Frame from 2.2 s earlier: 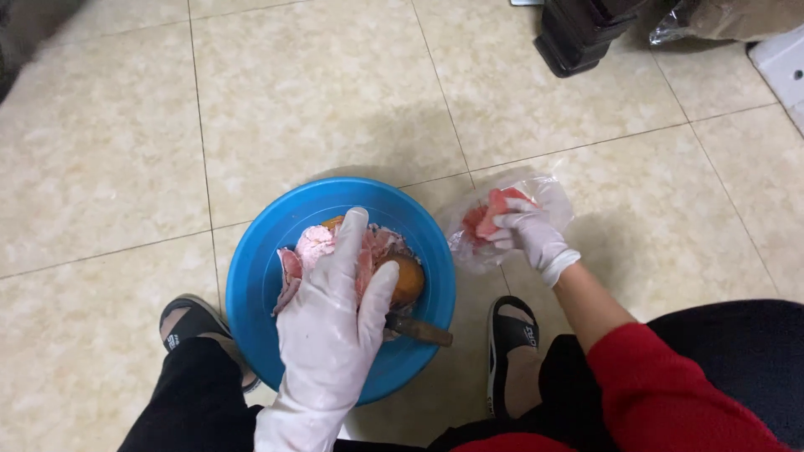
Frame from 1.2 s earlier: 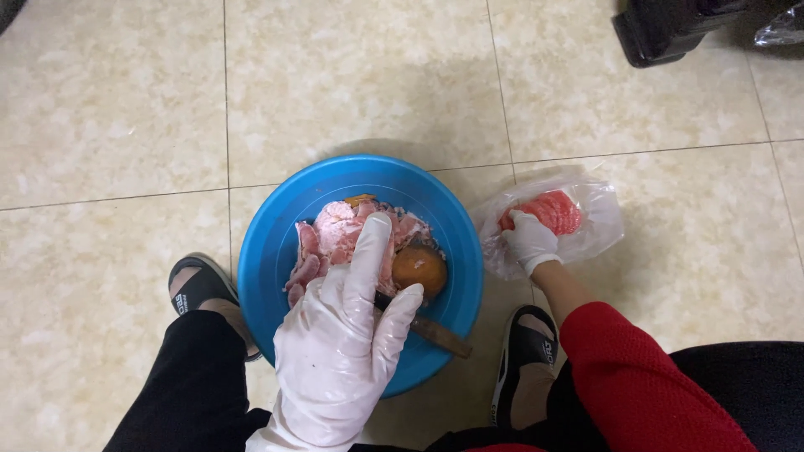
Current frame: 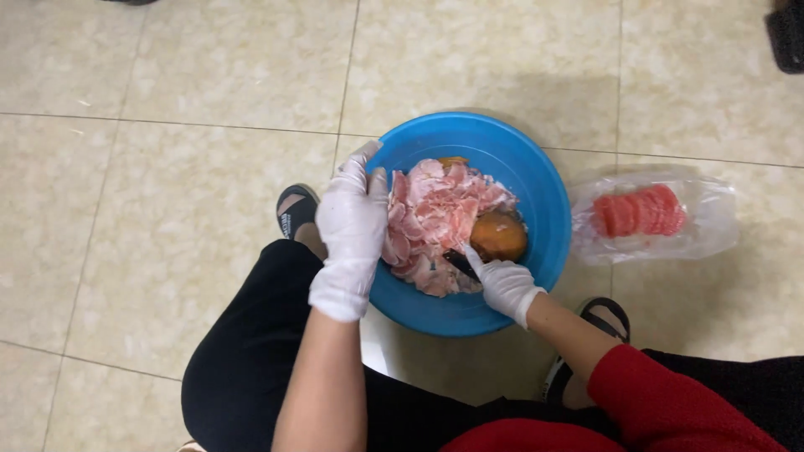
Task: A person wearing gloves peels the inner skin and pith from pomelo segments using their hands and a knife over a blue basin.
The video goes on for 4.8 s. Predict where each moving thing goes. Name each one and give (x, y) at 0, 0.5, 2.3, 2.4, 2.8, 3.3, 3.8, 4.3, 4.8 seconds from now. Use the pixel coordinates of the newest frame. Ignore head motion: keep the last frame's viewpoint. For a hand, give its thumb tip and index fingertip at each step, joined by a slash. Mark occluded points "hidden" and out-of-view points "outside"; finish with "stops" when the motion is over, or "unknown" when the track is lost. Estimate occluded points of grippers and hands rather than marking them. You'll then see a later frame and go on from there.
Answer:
knife with wooden handle: (467, 266) (501, 248) hidden hidden (688, 423) (505, 350) (521, 350) (516, 353) (503, 322)
pink pomelo segment with seeds: (397, 207) (402, 180) (409, 150) (406, 140) (399, 159) (400, 177) (404, 181) (454, 206) (489, 201)
left hand: (379, 176)/(380, 151) (399, 171)/(399, 191) (370, 127)/(373, 148) (369, 128)/(371, 145) (369, 150)/(396, 113) (365, 147)/(396, 130) (365, 158)/(394, 145) (424, 183)/(458, 171) (465, 200)/(492, 172)
right hand: (484, 289)/(467, 246) (492, 262)/(491, 223) unknown

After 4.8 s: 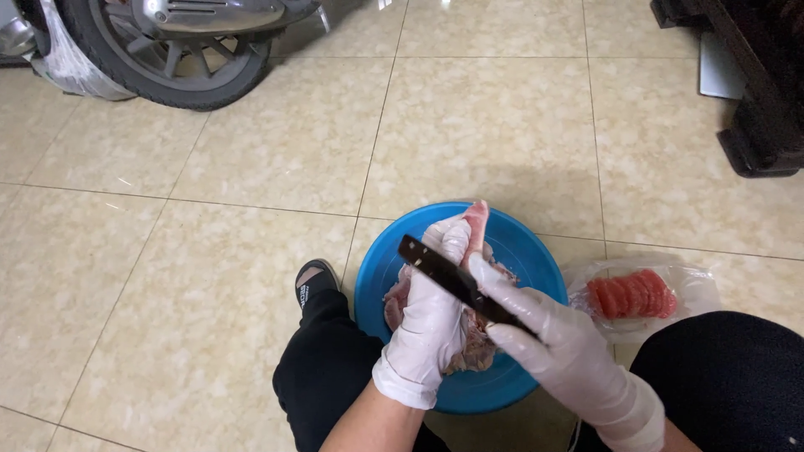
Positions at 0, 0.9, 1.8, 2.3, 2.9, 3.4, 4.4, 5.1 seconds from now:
knife with wooden handle: (484, 301) (519, 319) (516, 302) (527, 297) (534, 271) (572, 262) hidden (489, 354)
pink pomelo segment with seeds: (475, 234) (457, 249) (463, 261) (467, 268) (491, 301) (491, 307) (452, 298) (437, 261)
left hand: (457, 226)/(476, 212) (439, 224)/(467, 210) (454, 227)/(484, 229) (454, 232)/(478, 227) (485, 256)/(508, 232) (486, 278)/(519, 252) (435, 252)/(477, 257) (406, 220)/(438, 211)
right hand: (494, 337)/(479, 277) (526, 349)/(526, 255) (512, 332)/(526, 246) (523, 331)/(531, 246) (538, 297)/(508, 237) (580, 260)/(528, 237) (480, 288)/(472, 274) (475, 294)/(474, 284)

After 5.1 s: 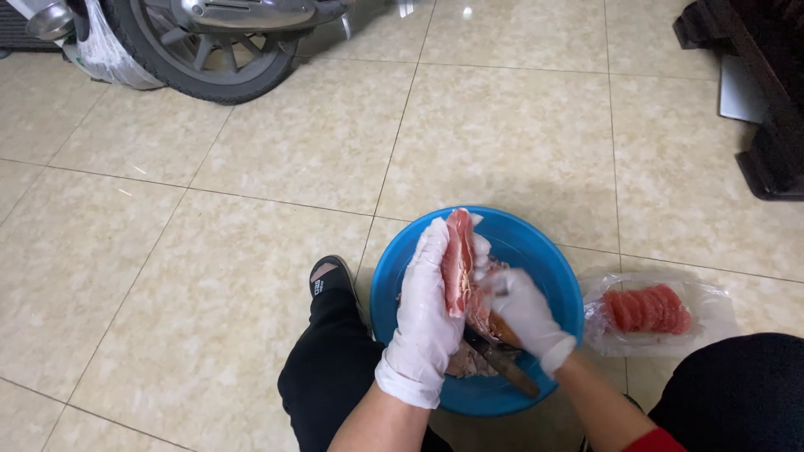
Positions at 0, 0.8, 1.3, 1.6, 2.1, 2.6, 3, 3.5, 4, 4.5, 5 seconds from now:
pink pomelo segment with seeds: (459, 264) (479, 264) (488, 270) (493, 273) (498, 272) (507, 269) (515, 279) (519, 282) (498, 271) (465, 243) (476, 246)
thin pomelo membrane piece: hidden hidden hidden hidden hidden hidden hidden hidden (520, 279) (499, 242) (510, 243)
left hand: (431, 221)/(462, 215) (455, 228)/(490, 237) (500, 255)/(470, 217) (485, 244)/(492, 226) (486, 241)/(503, 226) (504, 241)/(512, 215) (523, 257)/(526, 221) (522, 258)/(531, 231) (489, 238)/(501, 211) (452, 220)/(446, 190) (484, 226)/(449, 192)
right hand: (487, 301)/(487, 292) (497, 257)/(494, 257) (510, 254)/(498, 260) (511, 249)/(504, 263) (525, 243)/(519, 256) (527, 239)/(517, 235) (531, 246)/(526, 247) (534, 253)/(538, 249) (532, 254)/(533, 255) (524, 278)/(527, 197) (513, 281)/(509, 202)

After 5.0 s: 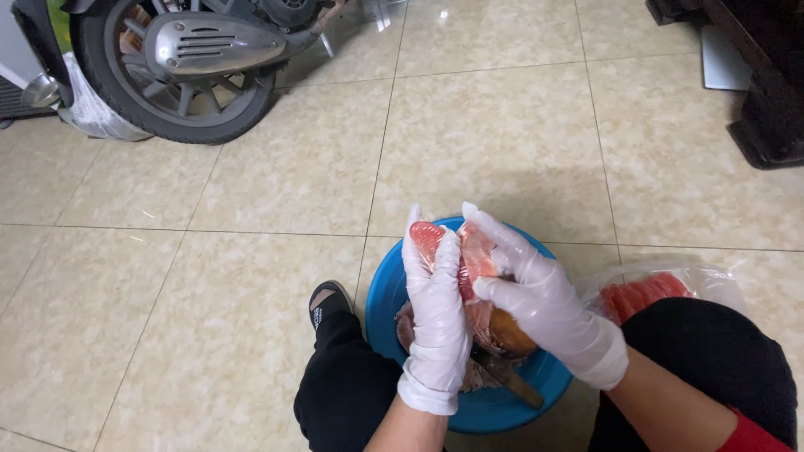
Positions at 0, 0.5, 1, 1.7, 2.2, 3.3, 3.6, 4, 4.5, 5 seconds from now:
pink pomelo segment with seeds: (447, 264) (458, 266) (471, 276) (478, 289) (436, 266) (482, 283) (480, 283) (484, 295) (482, 303) (486, 305)
thin pomelo membrane piece: (479, 257) (488, 251) (501, 256) (530, 206) hidden hidden hidden hidden hidden hidden
left hand: (452, 243)/(418, 211) (462, 247)/(447, 209) (476, 259)/(467, 218) (479, 264)/(479, 218) (428, 244)/(411, 212) (470, 254)/(484, 235) (467, 254)/(476, 236) (472, 256)/(484, 241) (473, 258)/(490, 248) (479, 270)/(496, 253)
right hand: (487, 295)/(472, 217) (511, 280)/(483, 224) (528, 259)/(508, 251) (524, 234)/(531, 209) (486, 279)/(469, 254) (519, 242)/(505, 222) (505, 262)/(497, 237) (506, 263)/(494, 249) (506, 266)/(493, 249) (525, 254)/(512, 245)

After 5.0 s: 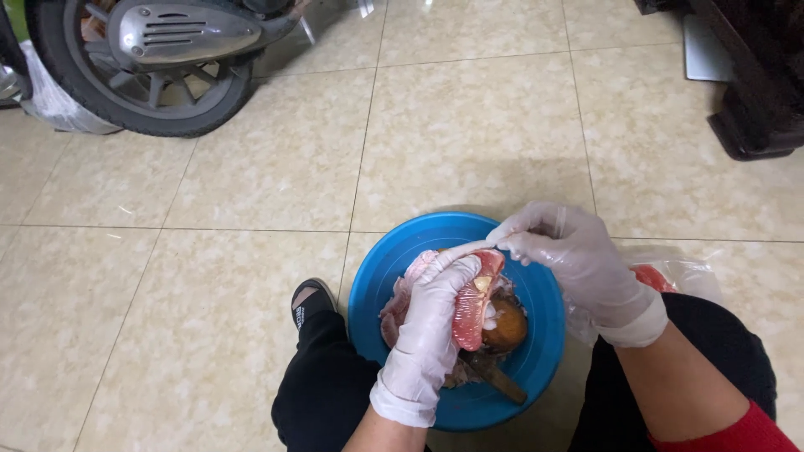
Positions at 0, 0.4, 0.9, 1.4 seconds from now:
left hand: (469, 264)/(485, 245) (467, 258)/(486, 248) (488, 272)/(494, 258) (497, 295)/(504, 273)
right hand: (515, 246)/(502, 238) (505, 264)/(493, 255) (510, 252)/(495, 250) (515, 259)/(503, 257)

